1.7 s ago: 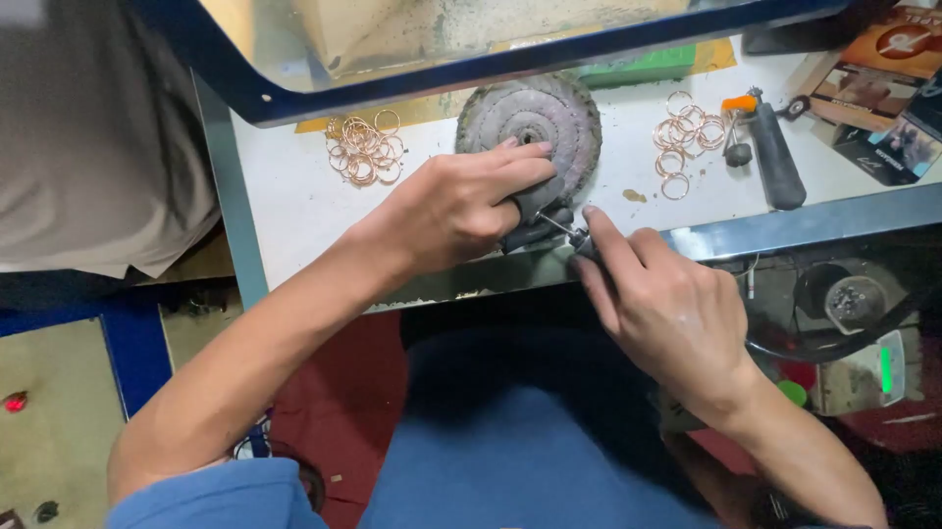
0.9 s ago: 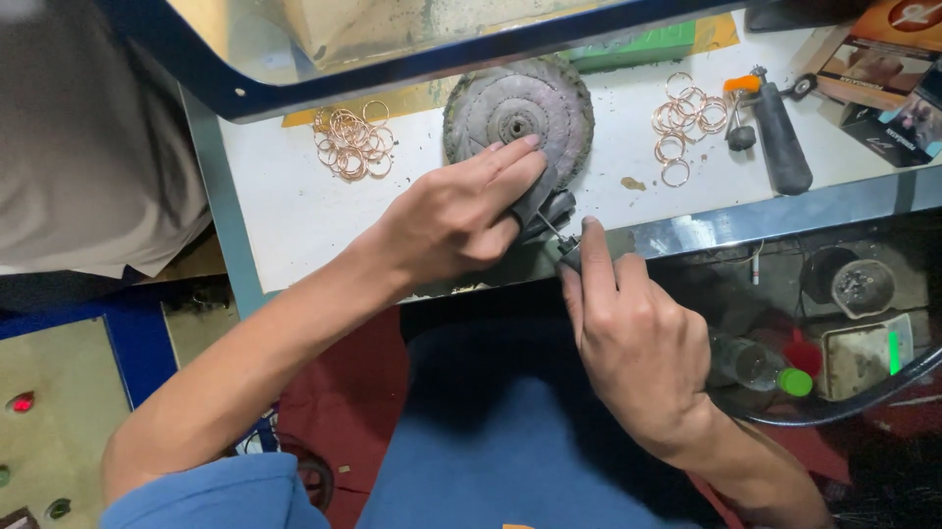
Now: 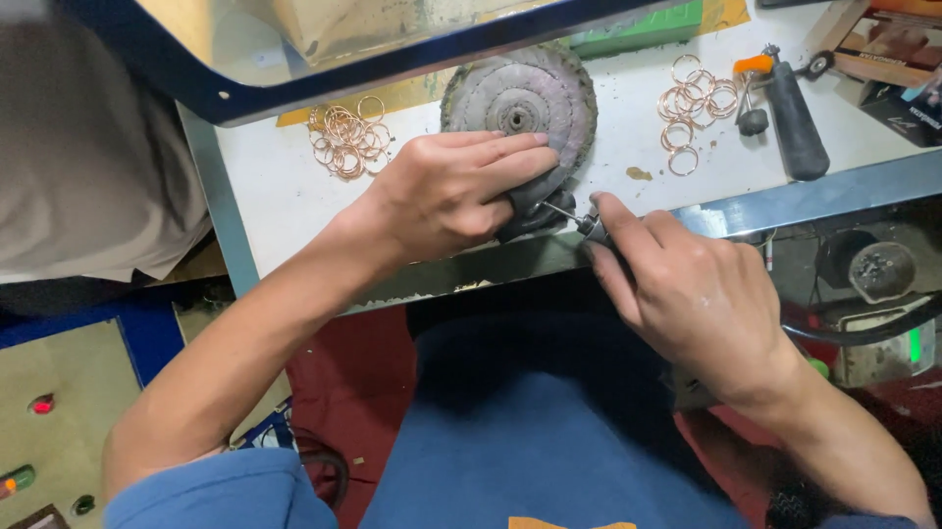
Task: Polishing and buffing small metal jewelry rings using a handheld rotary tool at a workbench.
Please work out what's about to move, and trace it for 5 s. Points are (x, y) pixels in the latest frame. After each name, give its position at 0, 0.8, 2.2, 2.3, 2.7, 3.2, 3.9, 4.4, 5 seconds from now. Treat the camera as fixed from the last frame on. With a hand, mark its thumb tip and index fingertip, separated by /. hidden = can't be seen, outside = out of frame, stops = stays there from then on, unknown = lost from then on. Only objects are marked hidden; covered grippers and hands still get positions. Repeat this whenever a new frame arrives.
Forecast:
chunky silver ring: hidden (529, 203) (528, 200) (530, 198) (529, 198) (529, 199) (529, 197) (530, 184) (542, 130)
grey felt polishing bit: (551, 207) (541, 201) (538, 208) (539, 206) (539, 206) (539, 207) (539, 205) (538, 194) (542, 153)
left hand: (516, 173)/(499, 205) (491, 173)/(541, 157) (486, 177)/(533, 152) (487, 177)/(535, 151) (490, 178)/(516, 171) (490, 180)/(501, 182) (492, 179)/(490, 192) (493, 162)/(535, 141) (466, 205)/(478, 76)

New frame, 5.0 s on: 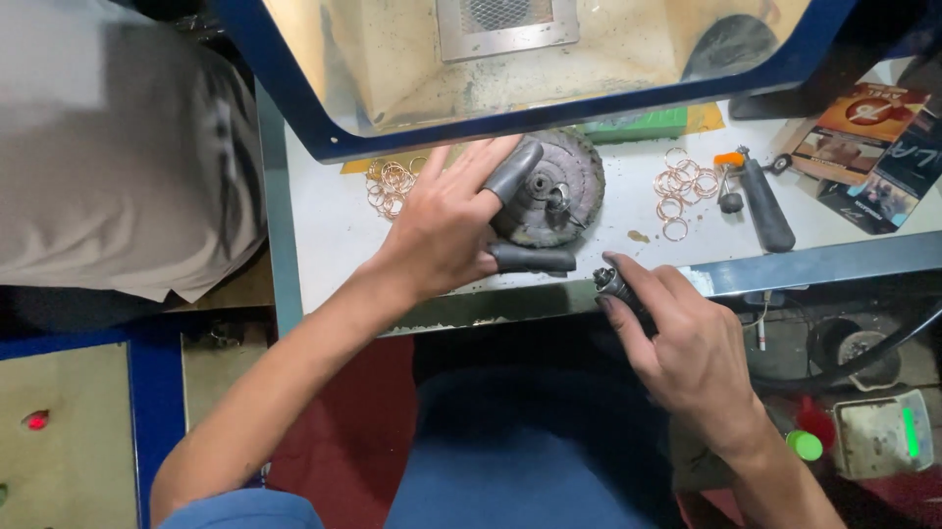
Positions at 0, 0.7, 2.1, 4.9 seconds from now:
rotary tool handpiece: (617, 289) (579, 325) (562, 323) (540, 319)
black-handled chuck key: (764, 203) (764, 203) (812, 189) hidden
left hand: (489, 253)/(512, 151) (615, 337)/(594, 268) (503, 325)/(598, 278) (488, 318)/(574, 268)
right hand: (607, 303)/(612, 253) (656, 347)/(689, 281) (813, 194)/(829, 190) unknown

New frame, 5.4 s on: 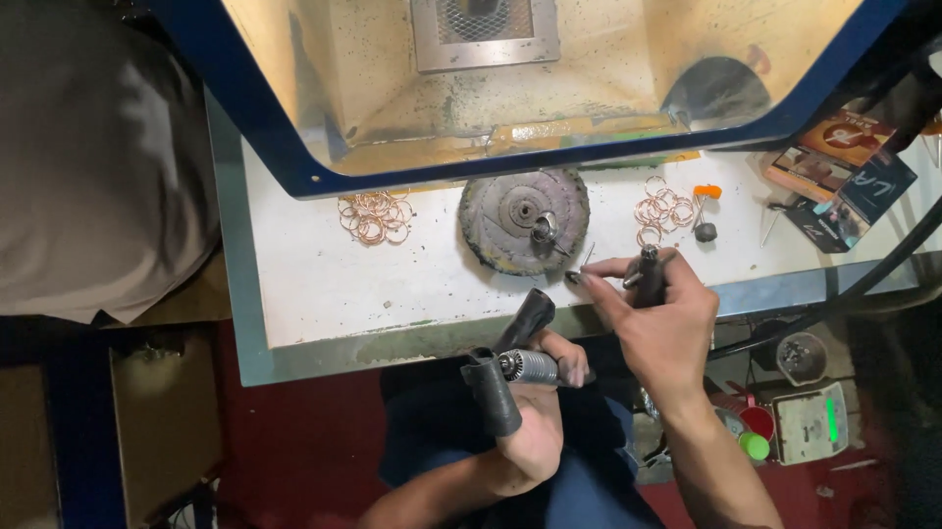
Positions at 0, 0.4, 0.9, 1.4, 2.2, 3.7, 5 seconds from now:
rotary tool handpiece: (533, 367) (531, 368) (522, 370) (516, 368) (516, 376) stops
chunky silver ring: (545, 225) (545, 225) (543, 222) (565, 213) stops
black-handled chuck key: (648, 279) (590, 248) (573, 261) (713, 273) (593, 280) (700, 296) (747, 336)
grey felt polishing bit: (542, 241) (542, 241) (543, 242) (653, 240) (739, 240) stops
small dark wheel brush bit: (575, 275) (567, 263) (597, 266) (630, 269) stops
small dark wheel brush bit: (774, 209) (774, 209) (774, 209) (774, 209) (774, 209) (774, 209) (692, 298)
left hand: (481, 368)/(566, 384) (482, 369)/(564, 385) (476, 372)/(555, 385) (464, 374)/(548, 383) (462, 378)/(547, 390) (472, 376)/(549, 386) (470, 381)/(555, 395)
right hand: (596, 275)/(613, 279) (571, 242)/(590, 233) (573, 263)/(551, 217) (679, 252)/(690, 267) (607, 274)/(597, 260) (681, 274)/(695, 265) (693, 296)/(739, 312)

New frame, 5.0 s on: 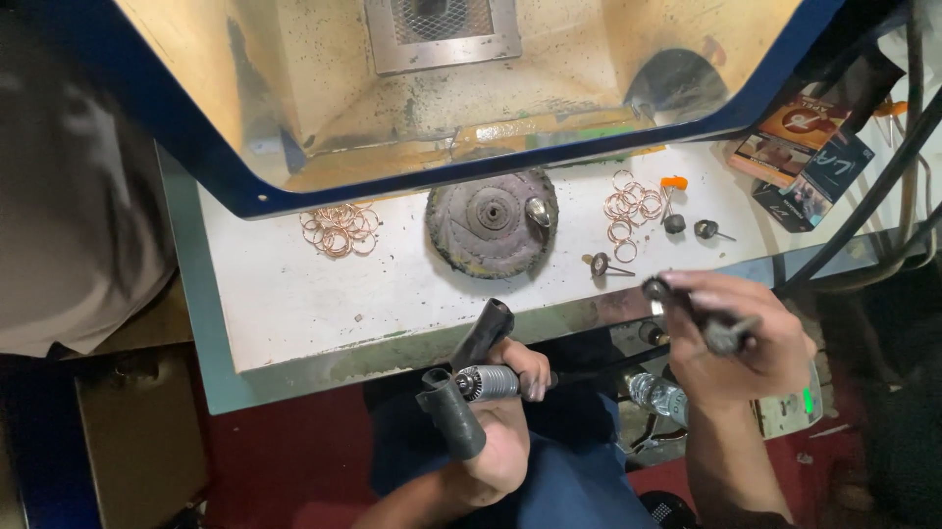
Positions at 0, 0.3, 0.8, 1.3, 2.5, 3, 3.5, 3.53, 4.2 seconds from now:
rotary tool handpiece: (492, 382) (493, 375) (515, 357) (527, 355) (534, 359) (520, 381) (444, 378) (446, 375) (459, 372)
black-handled chuck key: (712, 323) (700, 283) (589, 336) (575, 322) (536, 311) (603, 344) (503, 256) (500, 256) (541, 366)
small dark wheel brush bit: (656, 289) (665, 249) (521, 330) (501, 318) (463, 312) (504, 336) (471, 268) (468, 269) (459, 256)
left hand: (437, 390)/(527, 396) (443, 383)/(526, 389) (471, 352)/(541, 375) (488, 328)/(536, 339) (558, 388)/(610, 386) (480, 363)/(546, 374) (388, 342)/(471, 400) (390, 340)/(471, 398) (425, 325)/(482, 401)
right hand: (658, 287)/(703, 301) (663, 257)/(672, 233) (532, 345)/(531, 324) (521, 328)/(520, 315) (487, 328)/(484, 300) (520, 353)/(528, 324) (488, 257)/(494, 238) (484, 257)/(484, 235) (524, 377)/(506, 354)

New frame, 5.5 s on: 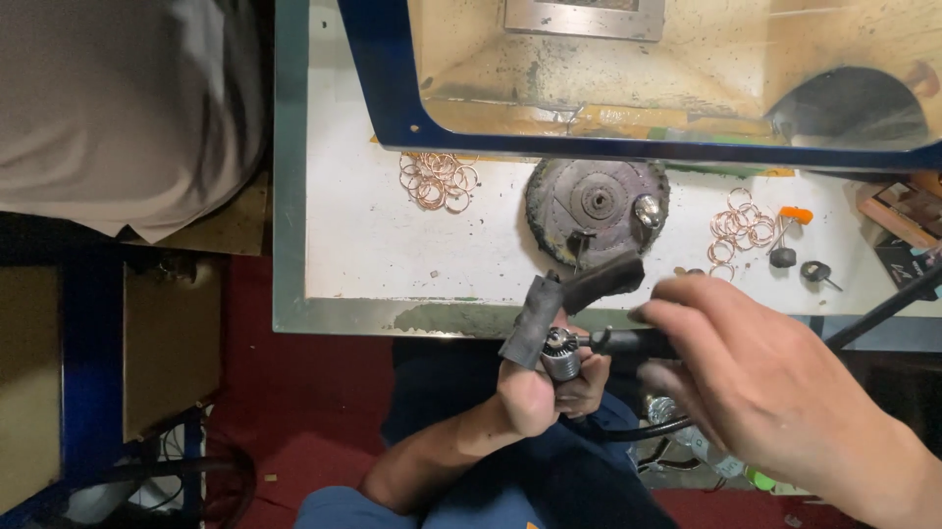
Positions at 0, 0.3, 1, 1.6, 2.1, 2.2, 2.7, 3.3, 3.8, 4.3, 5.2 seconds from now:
rotary tool handpiece: (561, 359) (575, 363) (540, 364) (591, 379) (587, 376) (586, 375) (563, 345) (557, 339) (563, 346) (576, 359) (662, 401)
black-handled chuck key: (636, 342) (646, 348) (606, 267) (708, 379) (679, 384) (673, 376) (634, 317) (625, 317) (655, 326) (629, 344) (878, 260)
small dark wheel brush bit: (578, 242) (578, 242) (587, 236) (593, 331) (576, 327) (574, 327) (538, 285) (530, 276) (538, 287) (562, 303) (651, 368)
left hand: (541, 292)/(581, 393) (552, 333)/(596, 395) (510, 321)/(557, 395) (585, 328)/(609, 382) (583, 340)/(619, 380) (576, 338)/(618, 375) (537, 296)/(594, 378) (528, 286)/(563, 366) (560, 317)/(579, 380) (551, 310)/(597, 385) (643, 366)/(677, 424)
right hand: (646, 379)/(654, 310) (652, 362)/(675, 371) (602, 273)/(600, 227) (612, 348)/(610, 325) (596, 348)/(586, 318) (592, 346)/(590, 311) (588, 321)/(642, 223) (662, 338)/(641, 315) (652, 387)/(700, 261) (668, 341)/(651, 323) (876, 288)/(907, 263)

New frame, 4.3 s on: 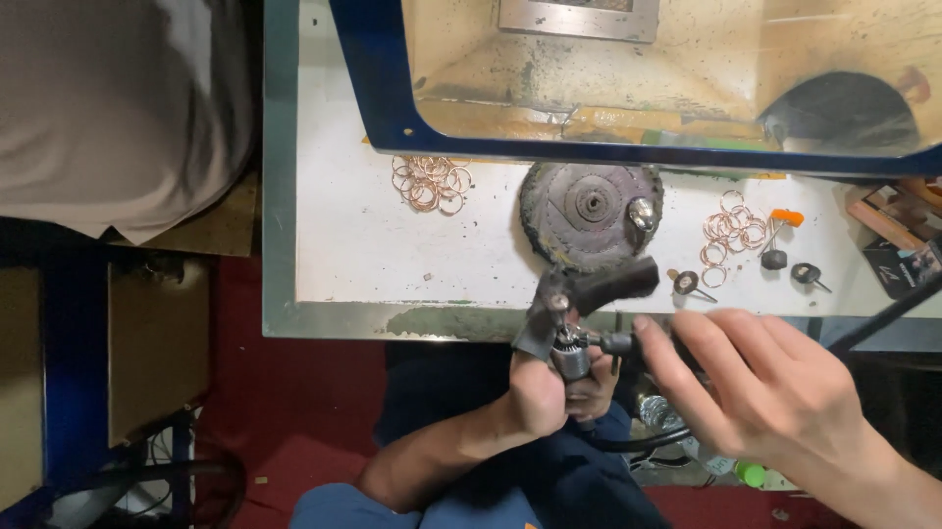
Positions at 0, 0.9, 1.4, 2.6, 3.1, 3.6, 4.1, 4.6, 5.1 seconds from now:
rotary tool handpiece: (571, 359) (657, 401) (672, 357) (652, 233) (665, 230) (697, 232) (734, 215) (721, 209) (755, 235)
chunky silver ring: (640, 215) (640, 215) (640, 215) (600, 240) (603, 245) (595, 251) stops
black-handled chuck key: (626, 344) (867, 259) stops
small dark wheel brush bit: (558, 303) (628, 367) (645, 316) (632, 166) (665, 132) (679, 173) (719, 176) (707, 173) hidden
left hand: (546, 309)/(592, 385) (639, 366)/(673, 423) (658, 337)/(690, 351) (552, 255)/(578, 242) (562, 260)/(579, 256) (565, 276)/(559, 275) (549, 259)/(561, 249) (543, 260)/(542, 273) (536, 250)/(533, 276)
right hand: (665, 340)/(648, 323) (866, 286)/(896, 262) (675, 407)/(713, 322) (610, 250)/(634, 223) (603, 244)/(627, 234) (697, 244)/(712, 212) (728, 232)/(757, 193) (712, 227)/(741, 190) (740, 253)/(770, 213)

